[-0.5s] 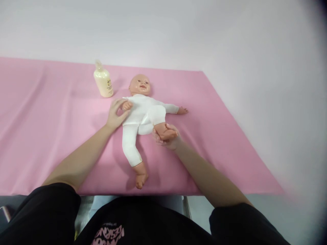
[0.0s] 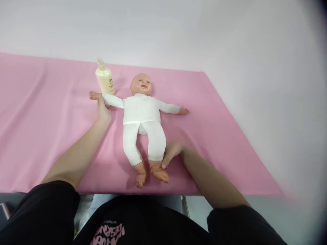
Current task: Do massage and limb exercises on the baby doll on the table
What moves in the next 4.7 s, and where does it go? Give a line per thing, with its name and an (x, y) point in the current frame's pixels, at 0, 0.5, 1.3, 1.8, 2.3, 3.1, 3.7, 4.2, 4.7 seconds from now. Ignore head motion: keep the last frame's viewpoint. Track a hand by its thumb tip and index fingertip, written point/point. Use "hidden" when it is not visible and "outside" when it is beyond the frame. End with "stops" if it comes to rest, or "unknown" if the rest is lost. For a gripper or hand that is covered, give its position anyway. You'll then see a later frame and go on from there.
left hand: (98, 93)/(104, 94) (119, 101)/(116, 92) (127, 105)/(123, 97) (109, 96)/(106, 95) (131, 111)/(131, 102) (121, 101)/(115, 95) (110, 96)/(107, 93) (132, 112)/(135, 106) (133, 113)/(136, 106)
right hand: (164, 168)/(156, 166) (183, 137)/(168, 146) (169, 128)/(161, 138) (174, 175)/(156, 171) (167, 126)/(159, 137) (167, 138)/(155, 143) (169, 170)/(156, 166) (172, 124)/(162, 134) (165, 120)/(158, 129)

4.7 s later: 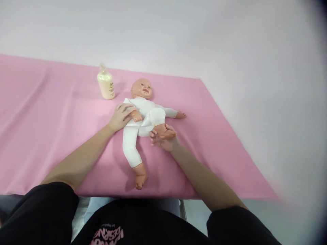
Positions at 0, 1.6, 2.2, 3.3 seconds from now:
right hand: (164, 124)/(157, 133) (168, 123)/(161, 134) (161, 121)/(156, 132) (171, 138)/(155, 143)

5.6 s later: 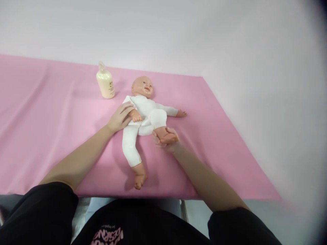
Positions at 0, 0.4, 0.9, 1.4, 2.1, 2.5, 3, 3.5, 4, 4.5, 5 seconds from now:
left hand: (133, 118)/(136, 108) (133, 118)/(139, 111) (109, 98)/(108, 95) (101, 97)/(105, 99) (133, 117)/(138, 110) (134, 117)/(138, 110) (103, 96)/(105, 97) (101, 96)/(104, 99) (131, 115)/(132, 104) (135, 117)/(137, 109) (102, 97)/(104, 98)
right hand: (163, 125)/(157, 134) (160, 124)/(154, 131) (169, 157)/(154, 159) (167, 173)/(153, 171) (162, 122)/(155, 131) (159, 124)/(152, 132) (168, 160)/(154, 163) (166, 172)/(154, 170) (174, 128)/(162, 137) (160, 122)/(153, 131) (168, 162)/(155, 162)

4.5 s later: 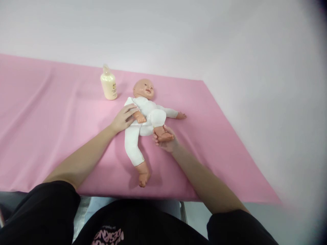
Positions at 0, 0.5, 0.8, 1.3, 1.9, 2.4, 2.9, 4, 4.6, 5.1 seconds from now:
left hand: (137, 118)/(139, 111) (105, 98)/(107, 99) (103, 98)/(105, 101) (129, 111)/(127, 102) (133, 113)/(130, 104) (103, 99)/(106, 101) (131, 113)/(129, 104) (107, 97)/(107, 99) (108, 98)/(111, 97) (135, 117)/(139, 111)
right hand: (161, 124)/(154, 132) (169, 163)/(156, 163) (164, 170)/(156, 166) (172, 138)/(159, 144) (165, 128)/(156, 133) (164, 167)/(151, 166) (172, 148)/(156, 149) (166, 157)/(149, 157) (172, 164)/(153, 160) (162, 126)/(155, 129)

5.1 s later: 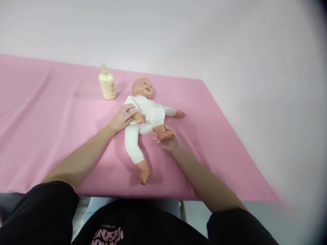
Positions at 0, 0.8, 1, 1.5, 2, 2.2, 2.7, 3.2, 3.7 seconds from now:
left hand: (134, 117)/(138, 111) (110, 98)/(110, 96) (102, 97)/(105, 100) (118, 103)/(115, 96) (133, 117)/(138, 112) (133, 117)/(138, 112) (115, 100)/(112, 96) (103, 97)/(106, 99) (127, 109)/(125, 100)
right hand: (162, 125)/(154, 129) (168, 156)/(153, 157) (160, 167)/(148, 163) (174, 153)/(159, 158) (161, 123)/(156, 130) (161, 123)/(156, 131) (168, 142)/(156, 150) (160, 159)/(150, 160) (177, 141)/(162, 148)

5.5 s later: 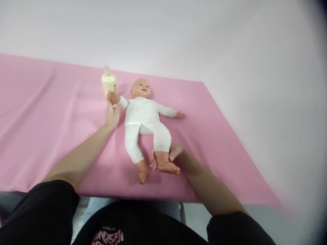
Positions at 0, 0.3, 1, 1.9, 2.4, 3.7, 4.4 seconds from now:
left hand: (119, 103)/(116, 96) (133, 115)/(135, 108) (129, 110)/(127, 102) unknown
right hand: (172, 161)/(154, 160) (168, 132)/(155, 140) (163, 133)/(152, 136) (166, 165)/(152, 163) (166, 125)/(157, 133) (160, 161)/(146, 160) (173, 147)/(156, 149)

